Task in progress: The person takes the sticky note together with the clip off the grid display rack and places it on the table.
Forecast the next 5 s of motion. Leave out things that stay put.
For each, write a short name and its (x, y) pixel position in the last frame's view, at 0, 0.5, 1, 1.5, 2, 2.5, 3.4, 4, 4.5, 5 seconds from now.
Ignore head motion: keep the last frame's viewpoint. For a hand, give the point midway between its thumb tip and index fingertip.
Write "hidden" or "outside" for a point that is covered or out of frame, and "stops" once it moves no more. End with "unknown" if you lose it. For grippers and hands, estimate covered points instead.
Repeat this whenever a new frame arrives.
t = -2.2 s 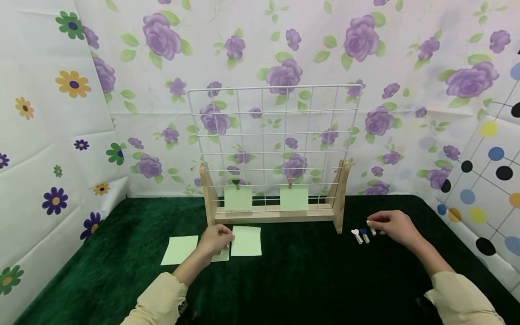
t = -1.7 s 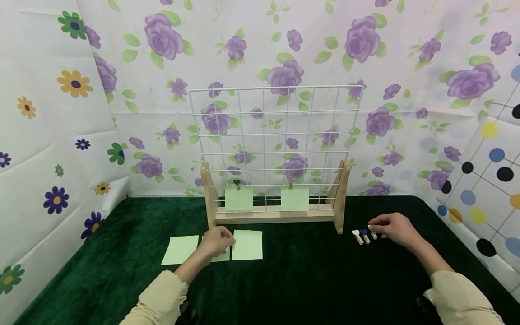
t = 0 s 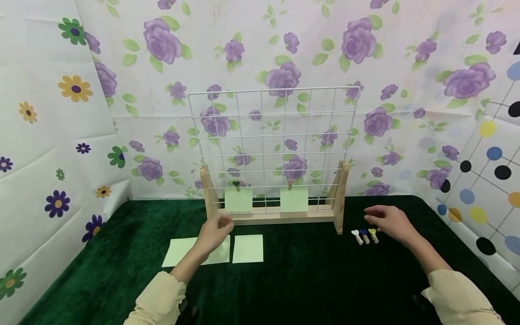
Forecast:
left hand: (231, 221) (226, 203) (225, 196) (224, 194) (224, 192) stops
right hand: (358, 213) (329, 206) (297, 198) (267, 189) (245, 186) (237, 183) (231, 180) stops

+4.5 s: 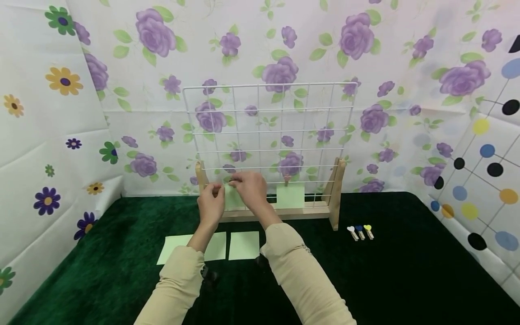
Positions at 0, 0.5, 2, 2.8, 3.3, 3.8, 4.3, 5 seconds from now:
light green sticky note: (235, 198) (236, 199) (240, 210) (254, 228) (263, 234) (270, 239) (274, 242) (277, 242)
wooden clip with green heart: (230, 180) (231, 181) (246, 189) (275, 203) (296, 211) (318, 220) (349, 223) (376, 225)
left hand: (222, 185) (221, 186) (224, 197) (239, 214) (247, 220) (254, 225) (257, 227) (259, 228)
right hand: (228, 179) (228, 178) (241, 187) (270, 201) (290, 206) (312, 214) (339, 214) (367, 218)

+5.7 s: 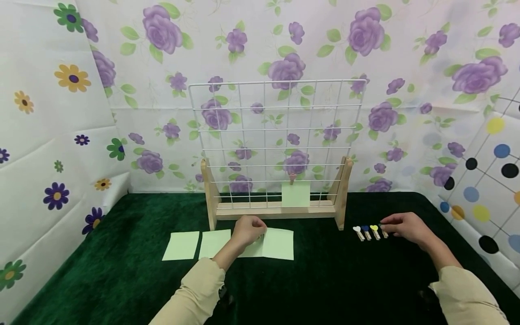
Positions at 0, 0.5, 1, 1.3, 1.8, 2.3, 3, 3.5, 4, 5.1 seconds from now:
left hand: (263, 227) (263, 228) (264, 230) (263, 228) (264, 217) (270, 204) (277, 192) stops
right hand: (374, 224) (374, 224) (375, 223) (376, 219) (361, 211) (336, 201) (303, 180) (291, 174) (287, 173) (286, 177)

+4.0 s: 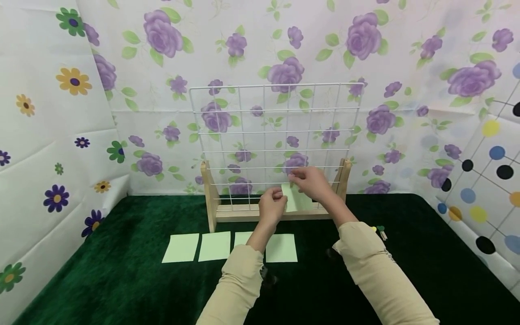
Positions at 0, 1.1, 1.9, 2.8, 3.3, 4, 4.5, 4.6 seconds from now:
light green sticky note: (297, 198) (297, 198) (294, 199) (293, 212) (302, 227) (314, 238) (315, 243) (315, 244)
wooden clip with pink heart: (291, 181) (290, 181) (290, 179) (307, 189) (329, 203) (370, 225) (386, 227) (388, 228)
left hand: (281, 192) (280, 192) (279, 193) (276, 205) (282, 220) (294, 229) (296, 233) (296, 234)
right hand: (287, 175) (285, 179) (287, 176) (302, 185) (323, 200) (361, 219) (376, 220) (378, 220)

